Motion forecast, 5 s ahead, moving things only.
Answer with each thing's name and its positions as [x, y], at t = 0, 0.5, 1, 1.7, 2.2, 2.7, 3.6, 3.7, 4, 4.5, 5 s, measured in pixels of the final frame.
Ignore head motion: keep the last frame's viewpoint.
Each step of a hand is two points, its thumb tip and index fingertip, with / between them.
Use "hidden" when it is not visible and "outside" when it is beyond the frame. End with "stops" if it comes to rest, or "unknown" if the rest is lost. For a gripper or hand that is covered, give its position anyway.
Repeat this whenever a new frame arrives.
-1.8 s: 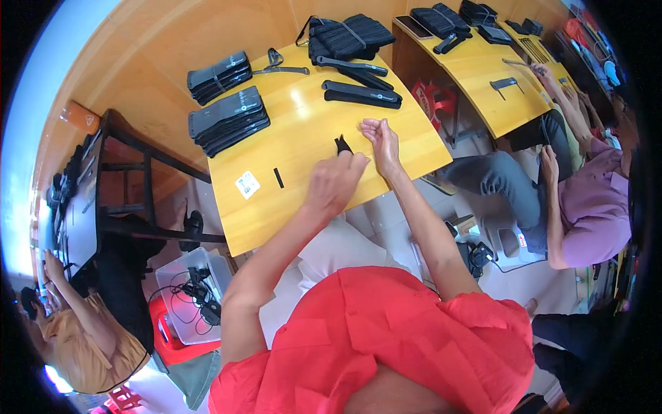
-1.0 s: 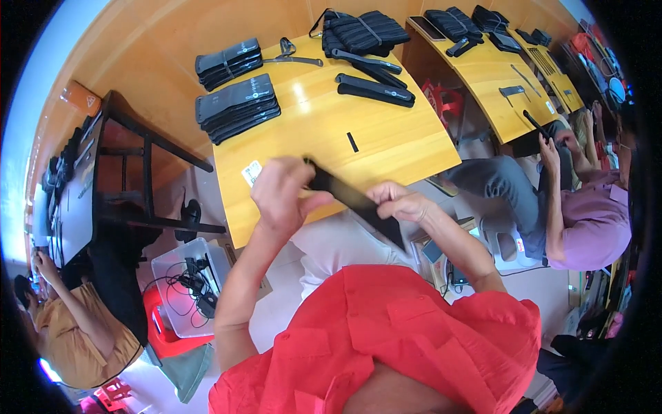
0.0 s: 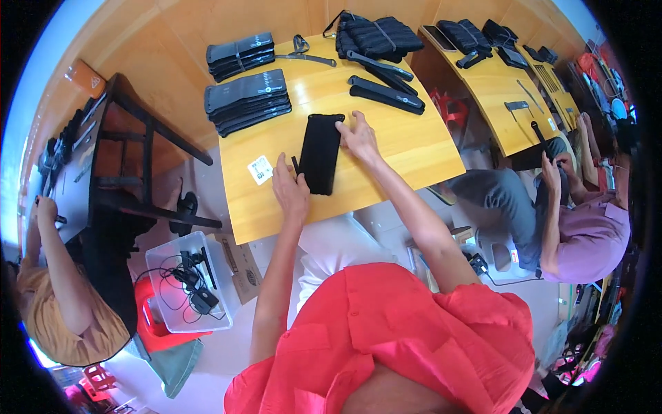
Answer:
black sheet of joined straps: [320, 153] [334, 163] [336, 166] [339, 176] [339, 174] [348, 173] [251, 83] [251, 84] [251, 89] stops
left hand: [300, 174]/[285, 155] [347, 191]/[334, 169] [360, 208]/[348, 190] [370, 221]/[345, 183] [334, 151]/[311, 122] [329, 154]/[329, 145] [214, 87]/[211, 90] [215, 87]/[211, 90] [214, 94]/[209, 93] stops
right hand: [339, 127]/[351, 114] [341, 141]/[341, 125] [329, 190]/[316, 171] [316, 158]/[307, 134] [353, 203]/[373, 190] [372, 192]/[376, 190] [289, 71]/[293, 72] [289, 71]/[293, 72] [288, 76]/[293, 72] [282, 74]/[284, 66] [234, 104]/[231, 85]

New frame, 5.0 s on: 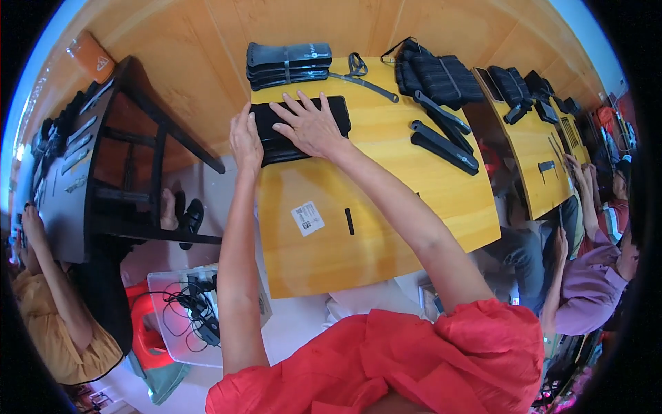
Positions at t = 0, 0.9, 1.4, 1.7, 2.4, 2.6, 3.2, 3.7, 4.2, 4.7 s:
stack of black cable straps: [444, 153] [444, 153] [444, 153] [439, 150] [429, 155] [427, 154] [422, 149] [436, 169] [421, 220] [365, 259]
stack of black cable straps: [446, 143] [446, 143] [446, 143] [443, 141] [433, 146] [430, 143] [433, 141] [445, 127] [440, 155] [457, 175]
left hand: [250, 114]/[248, 102] [245, 107]/[240, 99] [297, 243]/[297, 232] [317, 253]/[313, 244] [317, 254]/[315, 249] [318, 255]/[316, 250] [427, 161]/[420, 155] [439, 162]/[438, 161] [421, 214]/[418, 203] [338, 251]/[347, 243]
right hand: [277, 128]/[274, 103] [289, 154]/[285, 127] [457, 180]/[460, 173] [452, 162]/[456, 152] [446, 161]/[455, 143] [444, 167]/[448, 150] [437, 171]/[441, 161] [446, 154]/[446, 156] [444, 170]/[453, 158] [422, 254]/[413, 243]

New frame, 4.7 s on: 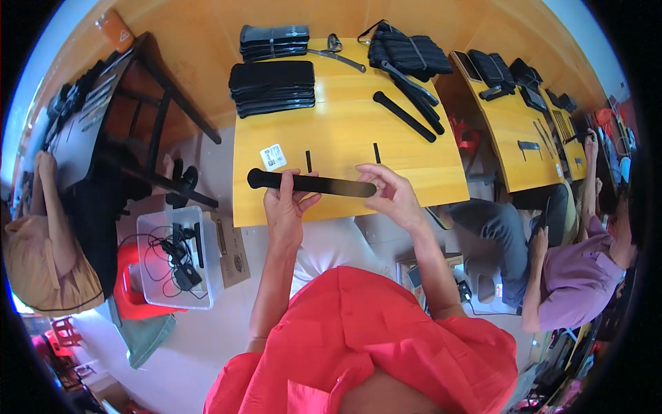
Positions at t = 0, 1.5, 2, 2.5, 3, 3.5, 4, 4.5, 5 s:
stack of black cable straps: [311, 184] [301, 155] [302, 155] [304, 151] [307, 152] [314, 155] [364, 205] [300, 263] [247, 186]
black cable strap with logo: hidden hidden hidden hidden hidden hidden [366, 238] [405, 229] [411, 190]
left hand: [286, 171]/[298, 171] [344, 196]/[342, 175] [347, 195]/[343, 174] [351, 196]/[345, 175] [347, 196]/[347, 176] [350, 197]/[351, 180] [353, 243]/[360, 234] [255, 282]/[268, 285] [243, 209]/[255, 208]
right hand: [369, 187]/[361, 178] [365, 202]/[357, 192] [367, 200]/[359, 192] [366, 188]/[362, 185] [364, 197]/[359, 191] [365, 192]/[363, 190] [378, 231]/[382, 233] [454, 207]/[457, 212] [456, 198]/[455, 198]

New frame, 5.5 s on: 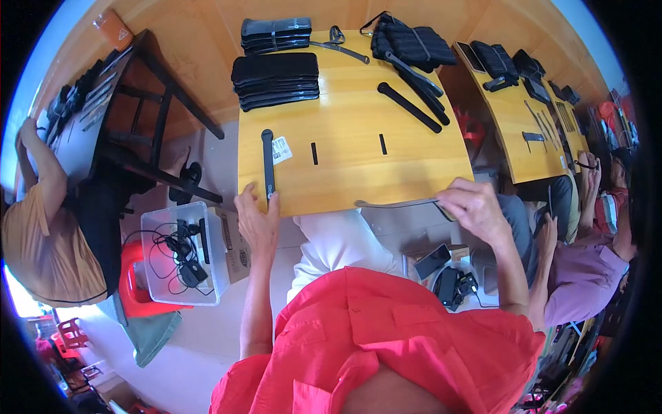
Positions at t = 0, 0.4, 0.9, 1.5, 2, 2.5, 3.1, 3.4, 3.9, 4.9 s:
black cable strap with logo: [399, 204] [362, 239] [368, 226] [349, 148] [344, 138] stops
left hand: [280, 194]/[260, 185] [360, 245]/[366, 242] [350, 233]/[347, 235] [313, 149]/[313, 154] [310, 137]/[306, 140] [311, 140]/[305, 141] [311, 140]/[303, 140] [311, 140]/[304, 140] [310, 140]/[301, 137] [332, 147]/[318, 129]
right hand: [444, 204]/[442, 198] [414, 233]/[406, 225] [391, 224]/[392, 224] [382, 138]/[383, 143] [379, 131]/[381, 135] [382, 133]/[383, 135] [382, 133]/[383, 135] [383, 134]/[383, 136] [382, 134]/[384, 135] [366, 140]/[368, 127]

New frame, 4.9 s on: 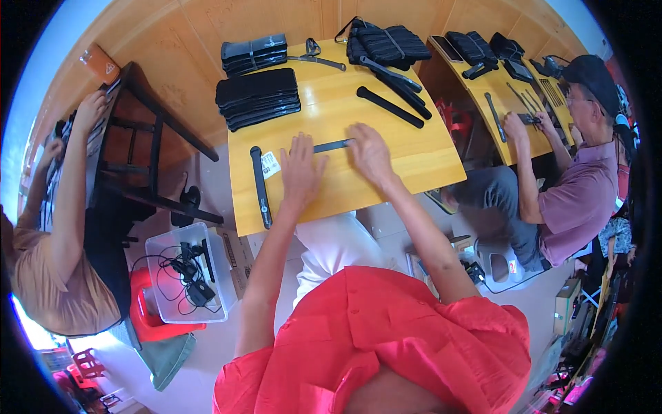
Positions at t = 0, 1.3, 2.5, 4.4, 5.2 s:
stack of black cable straps: [261, 187] [249, 181] [288, 168] [340, 220] [256, 193]
black cable strap with logo: hidden hidden hidden [400, 153] [399, 171]
left hand: [318, 156]/[303, 140] [264, 200]/[257, 198] [325, 187]/[319, 180] [325, 255]/[330, 248] [271, 211]/[258, 206]
right hand: [350, 144]/[351, 131] [330, 212]/[327, 204] [346, 214]/[338, 204] [430, 132]/[425, 130] [421, 163]/[415, 153]

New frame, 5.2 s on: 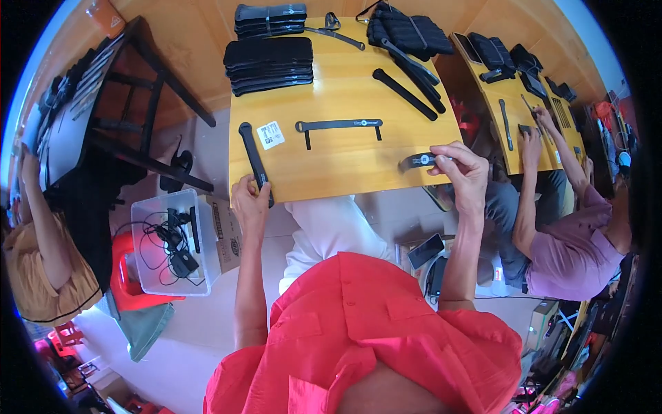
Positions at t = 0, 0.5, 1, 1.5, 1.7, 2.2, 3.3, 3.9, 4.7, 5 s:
black cable strap with logo: [414, 161] [349, 200] [339, 159] [342, 138] [340, 134] stops
left hand: [269, 183]/[256, 176] [352, 204]/[352, 185] [305, 166]/[305, 165] [299, 140]/[301, 140] [298, 138]/[300, 139] [298, 133]/[295, 131] stops
right hand: [437, 158]/[433, 146] [377, 192]/[374, 181] [387, 153]/[389, 148] [390, 135]/[388, 134] [388, 131]/[386, 129] stops

